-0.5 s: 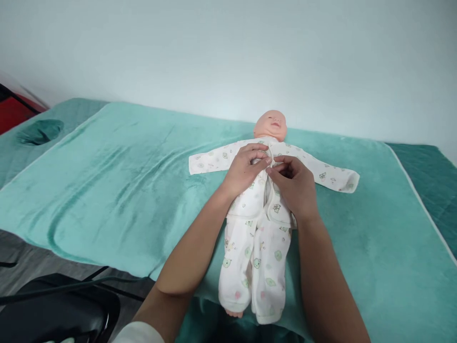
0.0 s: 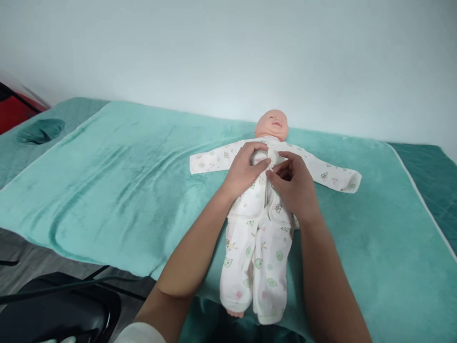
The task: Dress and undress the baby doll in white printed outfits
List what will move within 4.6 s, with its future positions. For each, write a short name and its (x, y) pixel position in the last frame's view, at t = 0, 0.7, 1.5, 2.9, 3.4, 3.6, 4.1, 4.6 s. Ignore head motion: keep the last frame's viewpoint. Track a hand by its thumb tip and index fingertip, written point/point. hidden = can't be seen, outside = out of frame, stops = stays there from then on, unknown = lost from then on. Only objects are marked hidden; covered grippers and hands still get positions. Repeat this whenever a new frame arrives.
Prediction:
left hand: (269, 160)/(270, 152) (270, 184)/(264, 185) (272, 179)/(266, 182) (270, 181)/(265, 182) (265, 186)/(264, 185) (260, 187)/(264, 184) (259, 188)/(265, 179) (259, 188)/(265, 180)
right hand: (268, 172)/(277, 155) (273, 190)/(284, 197) (272, 174)/(276, 189) (273, 171)/(273, 185) (273, 171)/(272, 185) (272, 171)/(272, 185) (270, 172)/(272, 188) (268, 176)/(272, 191)

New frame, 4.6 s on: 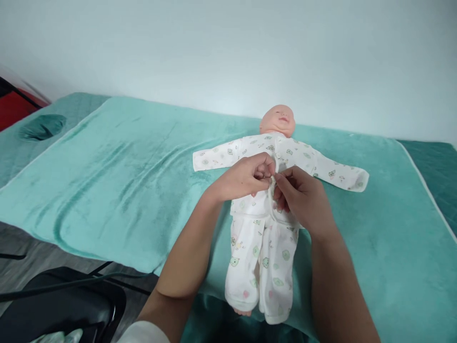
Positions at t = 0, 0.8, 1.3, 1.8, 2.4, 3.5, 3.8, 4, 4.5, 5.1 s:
left hand: (266, 186)/(272, 178) (265, 184)/(269, 178) (267, 185)/(270, 177) (271, 189)/(271, 183) (273, 157)/(283, 151) (276, 153)/(282, 140) (276, 153)/(279, 137) (275, 153)/(279, 137) (267, 154)/(270, 141) (203, 167)/(200, 150)
right hand: (276, 173)/(279, 189) (272, 183)/(275, 187) (273, 180)/(275, 181) (274, 179)/(276, 182) (276, 182)/(276, 183) (277, 155)/(276, 142) (276, 151)/(274, 143) (277, 150)/(275, 141) (293, 154)/(288, 146) (333, 187)/(345, 173)

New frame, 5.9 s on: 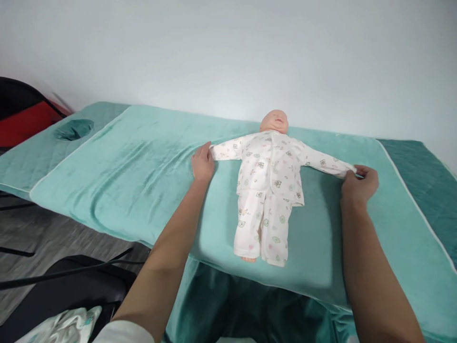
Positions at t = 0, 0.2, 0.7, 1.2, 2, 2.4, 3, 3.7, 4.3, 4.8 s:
white printed baby pants: (263, 227) (263, 227) (263, 227) (263, 227) (267, 235) (264, 232) (263, 227) (265, 221) stops
left hand: (206, 153)/(209, 142) (211, 152)/(214, 147) (206, 166)/(210, 155) (231, 219)/(235, 211) (243, 264)/(239, 265) (233, 262)/(232, 257) (230, 186)/(229, 186) (255, 153)/(259, 153) (255, 155)/(258, 153) (232, 150)/(239, 146)
right hand: (348, 175)/(352, 169) (349, 175)/(355, 167) (300, 201)/(303, 191) (300, 235)/(299, 226) (265, 259)/(258, 256) (269, 271)/(265, 267) (293, 256)/(291, 253) (299, 159)/(289, 160) (297, 157)/(290, 155) (316, 161)/(310, 156)

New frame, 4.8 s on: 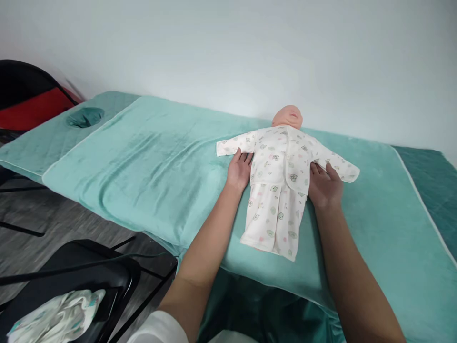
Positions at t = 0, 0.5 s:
left hand: (241, 148)/(248, 144) (245, 159)/(243, 155)
right hand: (328, 164)/(321, 158) (332, 178)/(334, 171)

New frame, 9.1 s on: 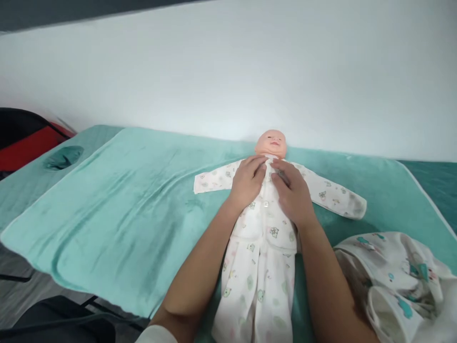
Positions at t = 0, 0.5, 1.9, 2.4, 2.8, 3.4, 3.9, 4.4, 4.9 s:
left hand: (266, 165)/(273, 160) (262, 166)/(274, 161) (265, 183)/(273, 178) (266, 184)/(273, 179) (266, 184)/(272, 179) (266, 184)/(272, 178) (266, 184)/(271, 177) (265, 184)/(272, 177) (265, 185)/(277, 177)
right hand: (276, 175)/(272, 166) (274, 175)/(270, 166) (276, 194)/(269, 184) (272, 196)/(265, 183) (276, 195)/(268, 187) (276, 195)/(265, 185) (277, 195)/(265, 182) stops

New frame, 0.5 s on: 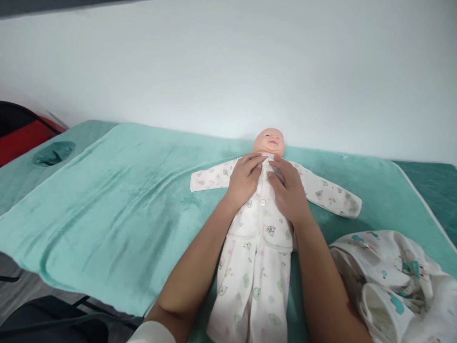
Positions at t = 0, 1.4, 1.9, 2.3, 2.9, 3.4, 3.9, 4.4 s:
left hand: (258, 164)/(270, 160) (261, 182)/(269, 176) (262, 183)/(270, 178) (263, 183)/(268, 178) (263, 182)/(268, 176) (262, 183)/(268, 176) (262, 182)/(269, 176) (261, 183)/(273, 176)
right hand: (271, 174)/(267, 164) (272, 192)/(266, 183) (268, 194)/(261, 182) (272, 193)/(264, 185) (272, 194)/(261, 183) (273, 194)/(261, 181) stops

